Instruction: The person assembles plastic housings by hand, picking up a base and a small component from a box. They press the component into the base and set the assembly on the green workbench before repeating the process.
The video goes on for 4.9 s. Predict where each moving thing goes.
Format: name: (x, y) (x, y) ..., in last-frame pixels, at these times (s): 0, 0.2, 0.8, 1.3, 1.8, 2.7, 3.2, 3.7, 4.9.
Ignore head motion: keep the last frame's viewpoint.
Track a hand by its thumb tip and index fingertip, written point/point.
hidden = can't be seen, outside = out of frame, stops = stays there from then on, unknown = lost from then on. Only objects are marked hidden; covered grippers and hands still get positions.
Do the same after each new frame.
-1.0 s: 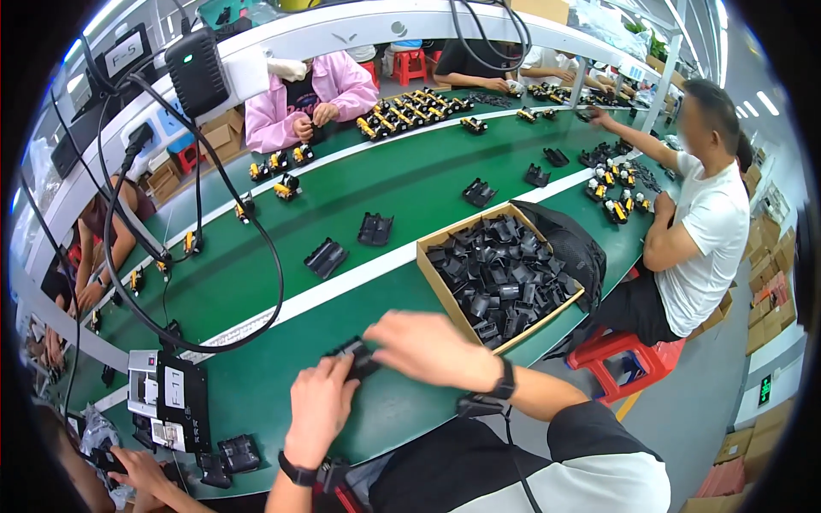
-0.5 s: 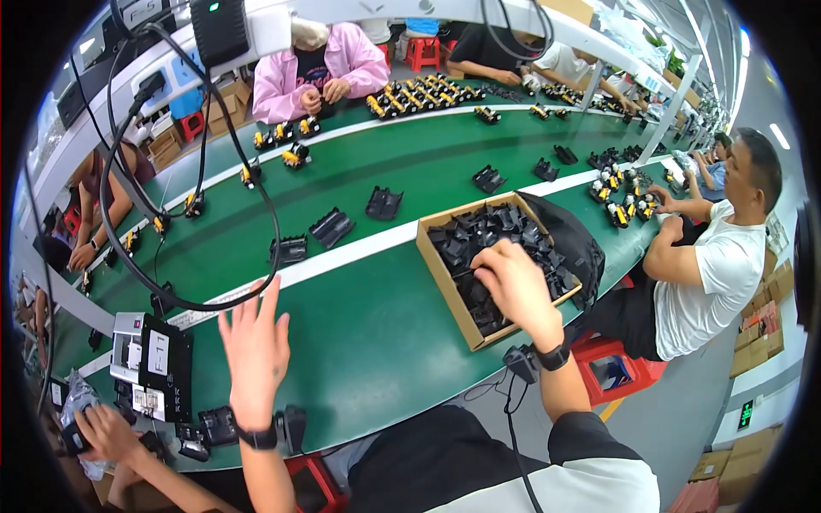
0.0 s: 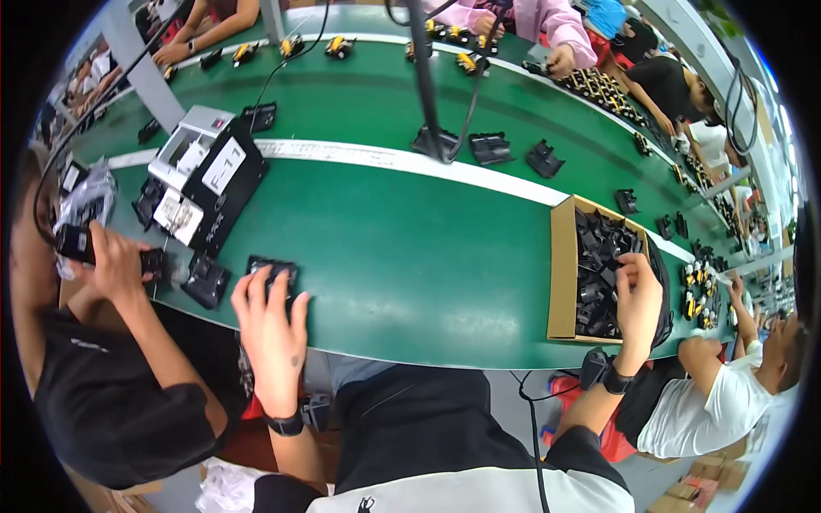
black plastic housing base: (271, 278) (342, 277) (387, 287) (395, 277) (411, 286) (415, 288) (418, 290) (421, 255) (395, 168)
small black plastic component: hidden hidden (598, 265) (473, 303) (458, 298) hidden hidden hidden hidden
left hand: (298, 299)/(278, 270) (353, 309)/(342, 271) (384, 315)/(378, 280) (395, 306)/(394, 271) (415, 315)/(411, 278) (416, 313)/(419, 286) (402, 311)/(408, 282) (410, 249)/(407, 242) (355, 168)/(356, 163)
right hand: (617, 271)/(618, 260) (624, 265)/(629, 250) (589, 272)/(601, 266) (487, 290)/(483, 281) (468, 302)/(467, 292) (435, 287)/(443, 280) (532, 277)/(533, 264) (594, 293)/(600, 283) (607, 272)/(608, 271)

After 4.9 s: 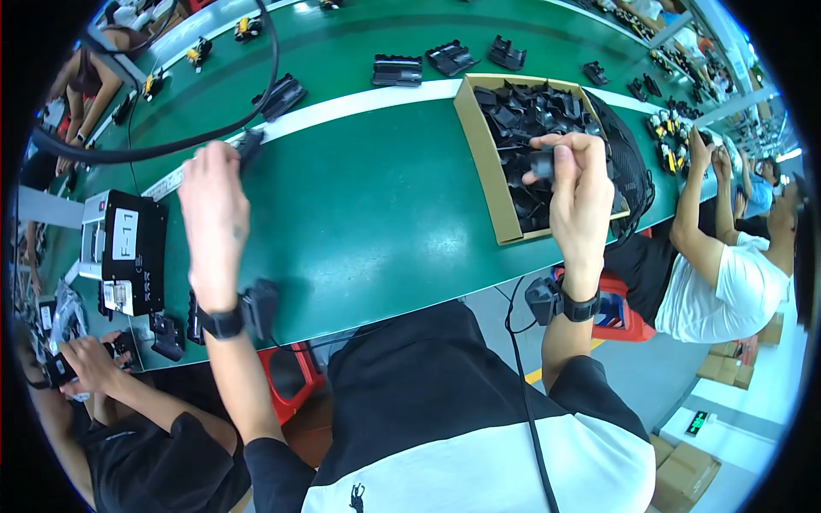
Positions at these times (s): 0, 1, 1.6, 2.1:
black plastic housing base: (248, 149) (258, 127) stops
black plastic housing base: (198, 318) (340, 246) (344, 250) (346, 251)
small black plastic component: (544, 164) (392, 200) (365, 247) hidden
left hand: (225, 166)/(225, 160) (332, 280)/(326, 246) (352, 279)/(344, 244) (352, 281)/(344, 248)
right hand: (545, 150)/(547, 149) (435, 227)/(417, 217) (375, 242)/(374, 234) (366, 248)/(365, 242)

